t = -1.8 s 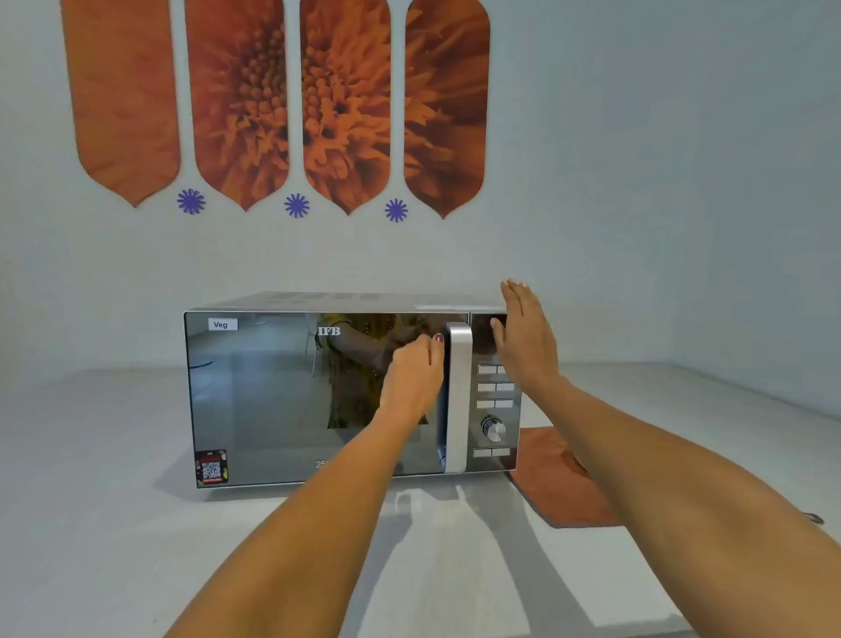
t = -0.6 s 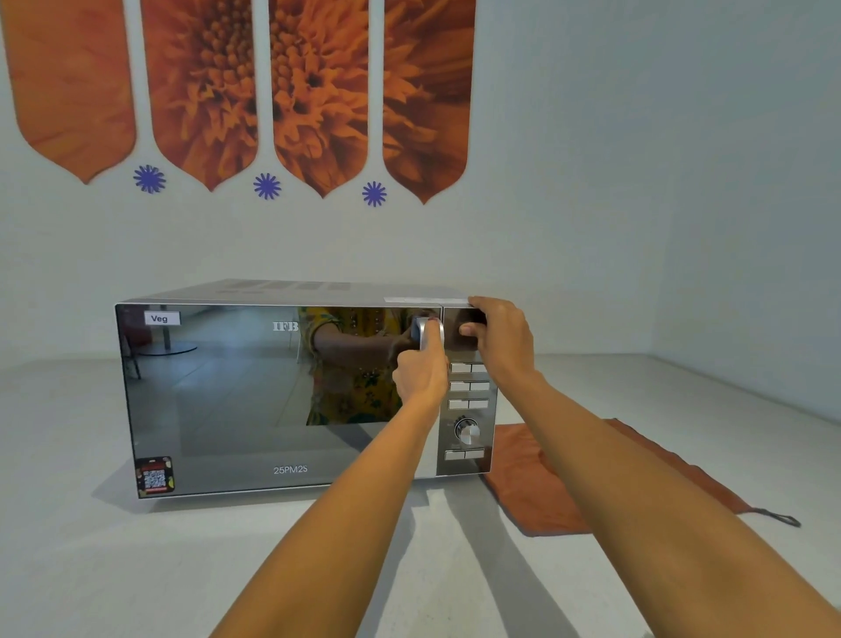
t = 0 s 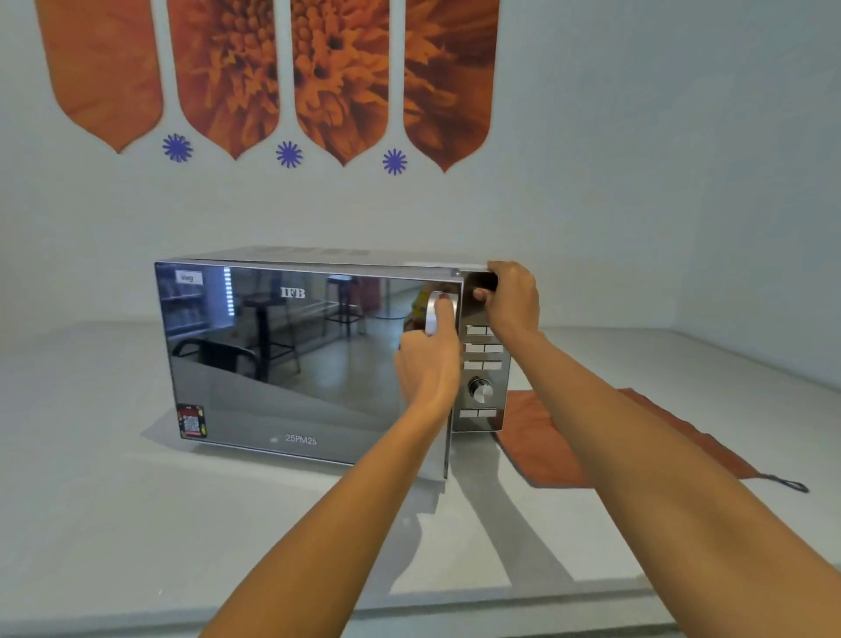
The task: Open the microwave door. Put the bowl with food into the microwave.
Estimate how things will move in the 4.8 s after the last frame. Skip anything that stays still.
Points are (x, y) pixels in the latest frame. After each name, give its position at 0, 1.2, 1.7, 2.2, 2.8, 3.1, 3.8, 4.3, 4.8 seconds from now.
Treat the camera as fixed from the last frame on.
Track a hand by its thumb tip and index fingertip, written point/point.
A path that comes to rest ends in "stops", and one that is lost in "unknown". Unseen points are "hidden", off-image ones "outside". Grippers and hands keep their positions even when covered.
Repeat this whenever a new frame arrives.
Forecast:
mirrored microwave door with silver handle: (300, 366) (156, 459) (98, 445) (91, 444) (48, 404) stops
left hand: (442, 293)/(457, 349) outside outside outside outside (247, 452)/(259, 436) (525, 418)/(528, 394) (555, 392)/(560, 400) (562, 393)/(585, 403)
right hand: (491, 291)/(487, 278) (79, 349)/(42, 303) outside outside (149, 404)/(113, 367) (351, 396)/(332, 377) (615, 429)/(617, 392) (608, 432)/(627, 397) (603, 424)/(622, 395)

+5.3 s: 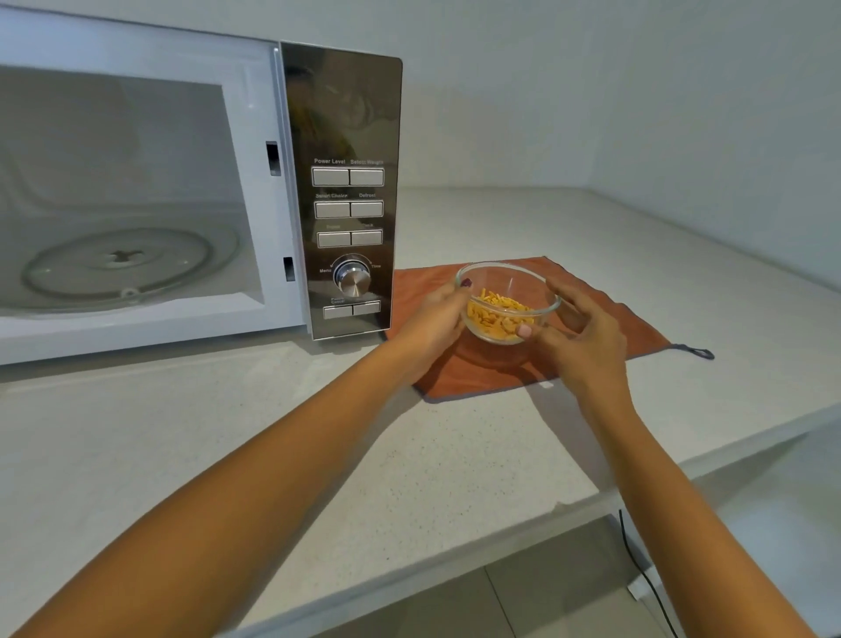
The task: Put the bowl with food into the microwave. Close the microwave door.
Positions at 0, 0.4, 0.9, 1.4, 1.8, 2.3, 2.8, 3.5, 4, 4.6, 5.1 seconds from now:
small glass bowl with yellow food: (505, 304) (425, 338) (152, 345) (29, 262) (73, 222) (85, 226) stops
left hand: (472, 291)/(485, 287) (385, 310)/(402, 290) (115, 325)/(149, 304) (2, 231)/(12, 235) (30, 196)/(56, 206) (43, 197)/(63, 212) (18, 181)/(54, 211) outside/(59, 200) outside/(39, 208) outside outside
right hand: (516, 325)/(551, 277) (436, 372)/(481, 300) (205, 389)/(254, 287) (90, 285)/(155, 217) (117, 238)/(155, 194) (115, 235)/(155, 194) (115, 189)/(148, 187) (183, 156)/(152, 199) (186, 155)/(183, 196) (131, 176)/(127, 187) outside

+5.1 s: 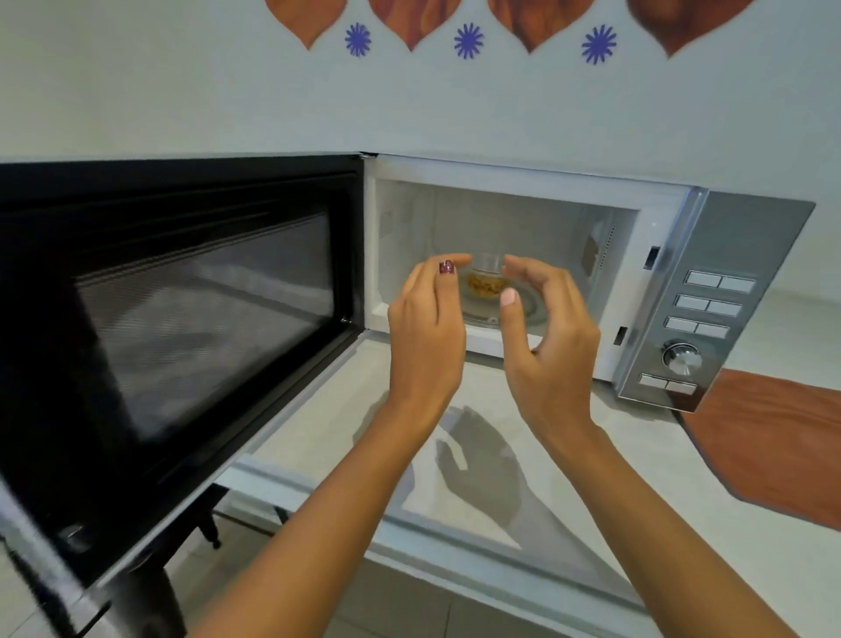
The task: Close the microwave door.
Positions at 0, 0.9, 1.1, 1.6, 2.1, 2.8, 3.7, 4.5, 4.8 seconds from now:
mirrored microwave door with silver handle: (197, 335) (197, 335) (199, 333) (286, 386) (428, 354) (467, 307) (472, 274) (465, 272) (461, 273)
left hand: (443, 265)/(472, 259) outside outside (36, 194)/(122, 187) (434, 231)/(492, 190) (600, 254)/(631, 182) (645, 200)/(620, 178) (680, 172)/(602, 186) (669, 176)/(600, 183)
right hand: (513, 289)/(511, 266) (28, 195)/(31, 91) (20, 207)/(8, 132) (255, 165)/(220, 169) (600, 236)/(561, 208) (695, 332)/(708, 305) (682, 281)/(633, 317) (673, 279)/(635, 310) (674, 278)/(634, 308)

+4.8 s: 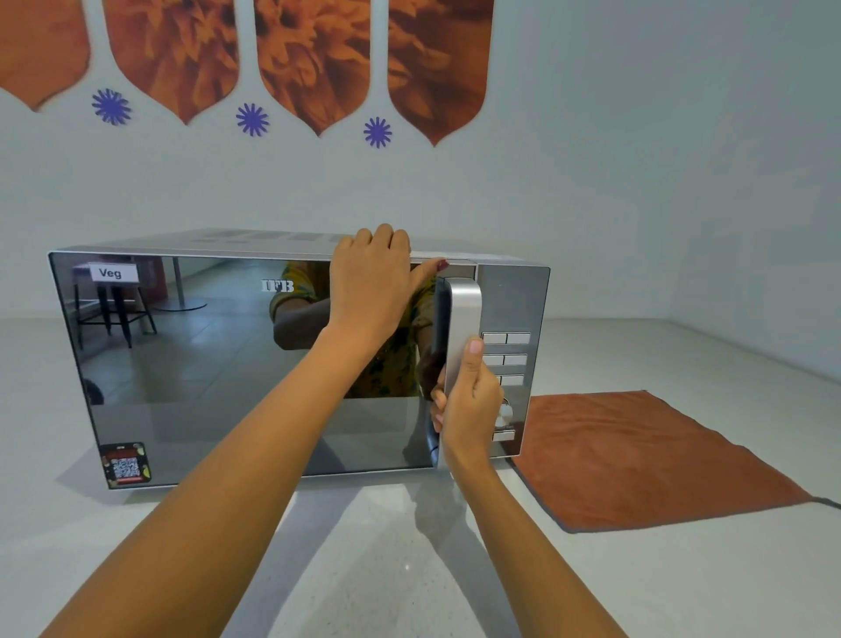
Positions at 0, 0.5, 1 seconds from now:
left hand: (443, 256)/(391, 262) (436, 253)/(390, 263) (379, 318)/(371, 258)

